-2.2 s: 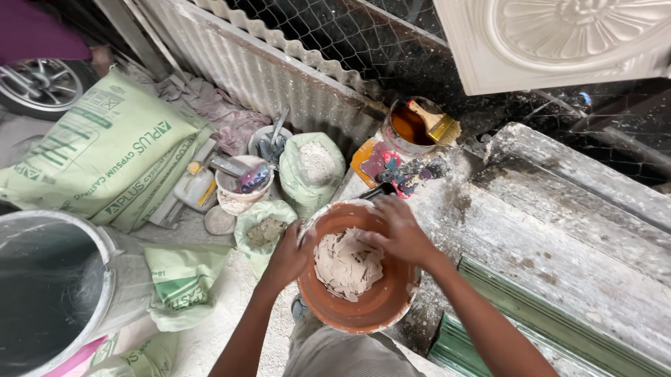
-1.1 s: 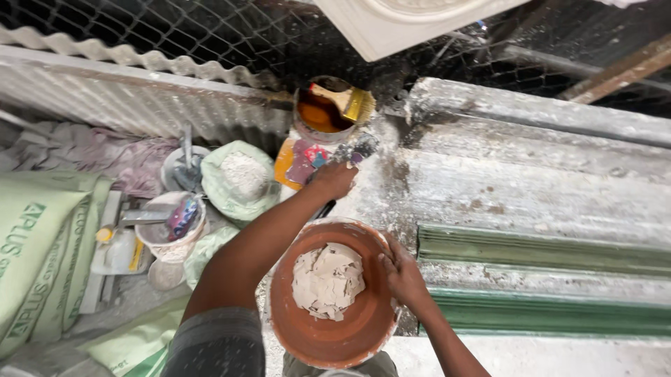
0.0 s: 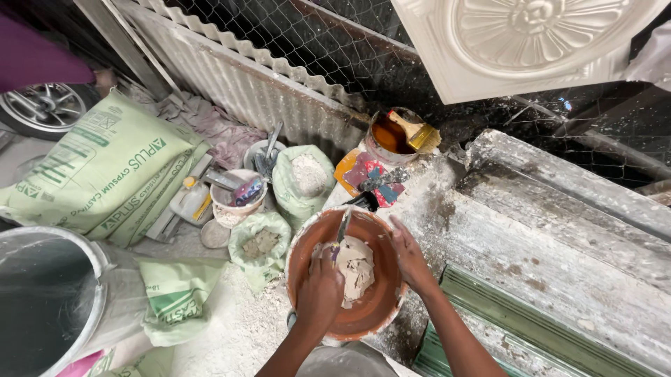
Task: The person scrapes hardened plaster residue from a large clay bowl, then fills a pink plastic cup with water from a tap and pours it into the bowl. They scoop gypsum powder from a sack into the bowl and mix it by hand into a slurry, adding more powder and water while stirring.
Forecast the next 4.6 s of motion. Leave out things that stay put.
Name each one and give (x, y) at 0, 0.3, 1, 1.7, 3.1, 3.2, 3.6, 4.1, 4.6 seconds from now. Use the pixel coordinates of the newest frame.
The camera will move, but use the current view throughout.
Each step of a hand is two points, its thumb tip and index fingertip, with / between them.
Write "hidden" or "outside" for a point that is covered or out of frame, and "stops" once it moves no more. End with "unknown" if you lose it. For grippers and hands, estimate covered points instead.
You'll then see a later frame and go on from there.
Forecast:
terracotta-colored bowl: (346, 274) (339, 268) (333, 284) (314, 274) (313, 275) (311, 272) (310, 275) (309, 268) (300, 273)
purple-handled scraper: (340, 237) (332, 237) (333, 280) (315, 241) (329, 268) (326, 263) (317, 242) (293, 250) (295, 259)
left hand: (342, 273)/(337, 250) (334, 271)/(327, 249) (320, 298)/(326, 284) (316, 264)/(315, 258) (336, 281)/(329, 275) (331, 281)/(329, 277) (320, 271)/(320, 273) (301, 261)/(300, 261) (290, 264)/(290, 266)
right hand: (395, 232)/(390, 219) (385, 222)/(374, 216) (369, 245)/(359, 224) (329, 234)/(313, 216) (306, 224)/(299, 219) (305, 220)/(299, 218) (303, 227)/(295, 220) (302, 219)/(301, 215) (292, 221)/(291, 214)

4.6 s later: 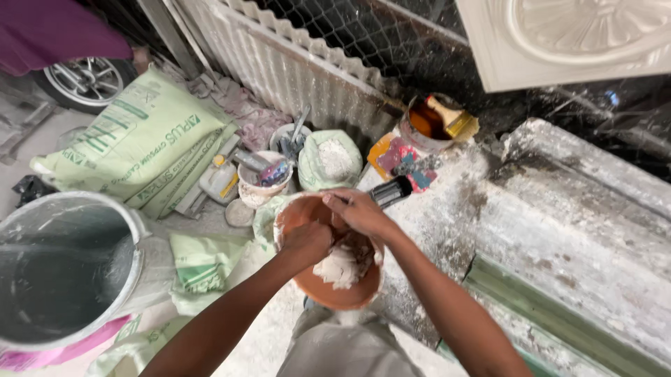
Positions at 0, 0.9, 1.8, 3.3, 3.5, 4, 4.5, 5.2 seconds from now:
terracotta-colored bowl: (330, 249) (328, 251) (336, 245) (362, 245) (357, 237) (353, 236) (354, 239) (342, 242)
purple-handled scraper: (324, 238) (329, 256) (306, 254) (370, 226) (374, 247) (381, 256) (381, 230) (352, 266)
left hand: (318, 242)/(316, 245) (329, 275)/(328, 257) (292, 275)/(294, 265) (352, 251)/(355, 226) (369, 266)/(363, 250) (380, 221)/(379, 223) (379, 208)/(386, 209) (374, 226)/(376, 232)
right hand: (327, 198)/(324, 193) (328, 199)/(327, 196) (354, 191)/(351, 192) (407, 205)/(397, 196) (408, 229)/(420, 204) (380, 202)/(373, 184) (380, 206)/(374, 186) (352, 211)/(341, 193)

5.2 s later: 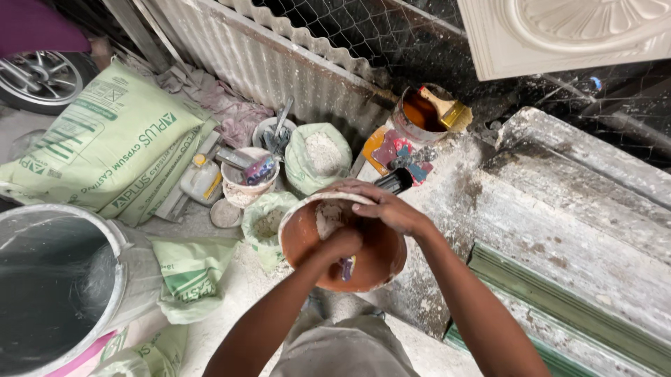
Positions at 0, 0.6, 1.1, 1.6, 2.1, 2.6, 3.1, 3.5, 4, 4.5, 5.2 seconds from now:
terracotta-colored bowl: (343, 241) (329, 232) (374, 245) (445, 281) (402, 260) (270, 222) (258, 192) (288, 190) (383, 238) (440, 243) (402, 253)
purple-handled scraper: (348, 262) (329, 235) (310, 209) (407, 170) (396, 189) stops
wide paintbrush with wooden handle: (447, 109) (447, 109) (447, 109) (447, 109) (447, 109) (447, 109) (447, 109) (447, 109) (447, 109) (447, 109) (431, 108)
left hand: (371, 220)/(373, 226) (324, 215)/(318, 210) (308, 223)/(314, 205) (405, 196)/(401, 171) (336, 219)/(353, 220) (205, 261)/(235, 248) (227, 203)/(200, 182) (322, 217)/(297, 176) (314, 213)/(332, 212) (416, 177)/(408, 169) (435, 102)/(428, 104)
right hand: (351, 209)/(338, 190) (340, 192)/(334, 178) (424, 246)/(433, 227) (502, 300)/(500, 281) (466, 270)/(446, 271) (323, 192)/(304, 191) (305, 191)/(289, 188) (333, 185)/(316, 174) (441, 242)/(436, 214) (482, 272)/(486, 241) (452, 261)/(445, 238)

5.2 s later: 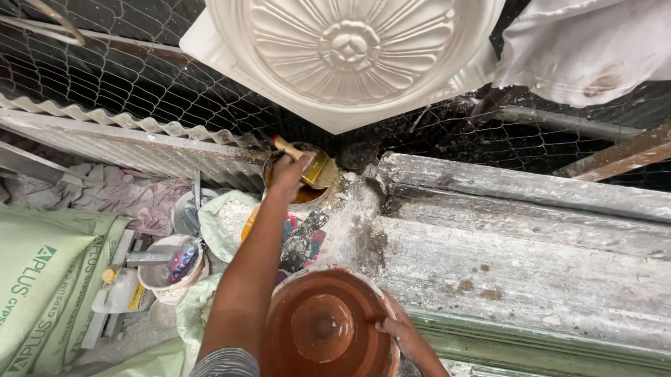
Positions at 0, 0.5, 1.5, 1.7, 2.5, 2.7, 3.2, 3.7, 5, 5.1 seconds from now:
terracotta-colored bowl: (329, 329) (327, 329) (327, 326) (312, 341) (300, 346) (288, 339) (296, 354) (303, 355) outside outside
wide paintbrush with wooden handle: (307, 162) (300, 162) (245, 334) (289, 353) (264, 373) outside outside outside outside (316, 368)
left hand: (312, 152)/(309, 153) (307, 166)/(303, 156) (263, 318)/(267, 291) (303, 360)/(306, 340) (282, 367)/(275, 360) outside (326, 364)/(335, 353) outside (330, 374)/(336, 372) (324, 350)/(326, 348)
right hand: (382, 323)/(375, 291) (384, 324)/(377, 293) (381, 355)/(376, 346) outside/(371, 347) outside/(359, 370) outside/(349, 353) outside/(357, 371) outside/(367, 371) (334, 358)/(326, 328) (329, 353)/(319, 327)

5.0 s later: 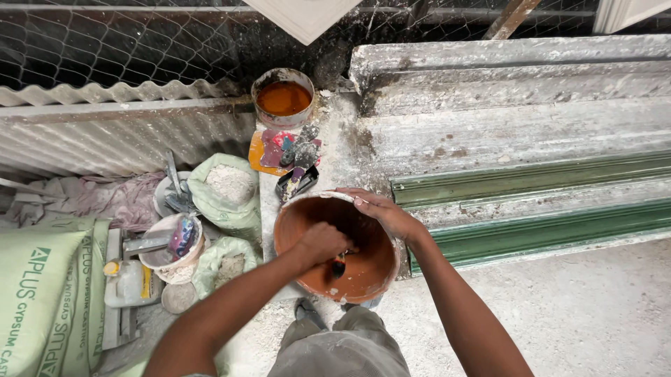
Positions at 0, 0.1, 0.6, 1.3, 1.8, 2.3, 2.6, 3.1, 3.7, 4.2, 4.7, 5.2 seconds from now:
terracotta-colored bowl: (337, 247) (333, 246) (324, 246) (322, 235) (320, 234) (323, 241) (321, 245) (326, 245) (331, 249) (330, 250) (329, 253) (323, 249)
wide paintbrush with wooden handle: (341, 259) (338, 249) (328, 239) (310, 221) (307, 215) (341, 253) (342, 247) (343, 238) (345, 265) (343, 265) (341, 268) (340, 256)
left hand: (350, 249)/(354, 248) (339, 238)/(340, 239) (340, 253)/(341, 241) (310, 213)/(312, 208) (308, 213)/(294, 208) (366, 243)/(353, 244) (338, 226)/(334, 230) (338, 250)/(333, 244) (357, 275)/(344, 280) (359, 270)/(348, 274) (343, 256)/(343, 258) (356, 264)/(350, 267)
right hand: (355, 204)/(340, 196) (350, 201)/(335, 196) (327, 197)/(316, 190) (326, 181)/(314, 178) (330, 179)/(320, 179) (337, 192)/(325, 186) (332, 199)/(323, 195) (341, 195)/(331, 188) (351, 200)/(339, 193) (350, 205)/(341, 201) (337, 208)/(327, 203) (336, 200)/(326, 195)

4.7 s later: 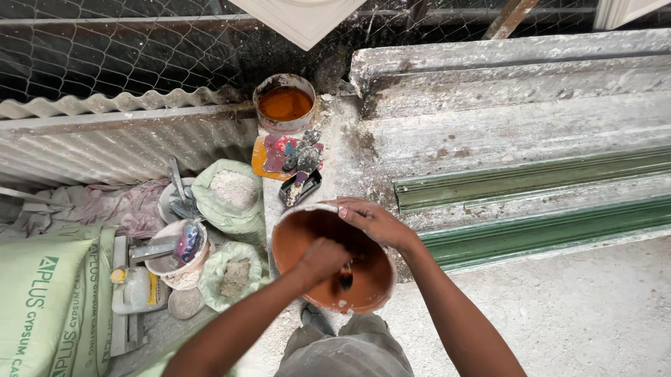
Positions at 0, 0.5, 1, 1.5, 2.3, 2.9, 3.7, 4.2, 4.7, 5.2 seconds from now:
terracotta-colored bowl: (333, 258) (328, 255) (323, 260) (347, 244) (350, 229) (344, 231) (349, 224) (403, 227) (619, 272) outside
wide paintbrush with wooden handle: (346, 272) (345, 260) (339, 279) (270, 215) (283, 96) (288, 97) (292, 85) (292, 85) hidden hidden
left hand: (347, 260)/(347, 261) (361, 268)/(355, 271) (358, 286)/(350, 293) (287, 211)/(277, 215) (280, 97)/(286, 105) (275, 101)/(278, 109) (302, 239)/(294, 233) (357, 232)/(347, 227) (602, 237)/(587, 233) outside
right hand: (340, 213)/(330, 208) (339, 205)/(329, 200) (342, 213)/(336, 206) (384, 194)/(370, 191) (384, 200)/(378, 189) (375, 204)/(372, 197) (387, 198)/(387, 189) (449, 211)/(449, 203) (664, 298)/(663, 292) outside

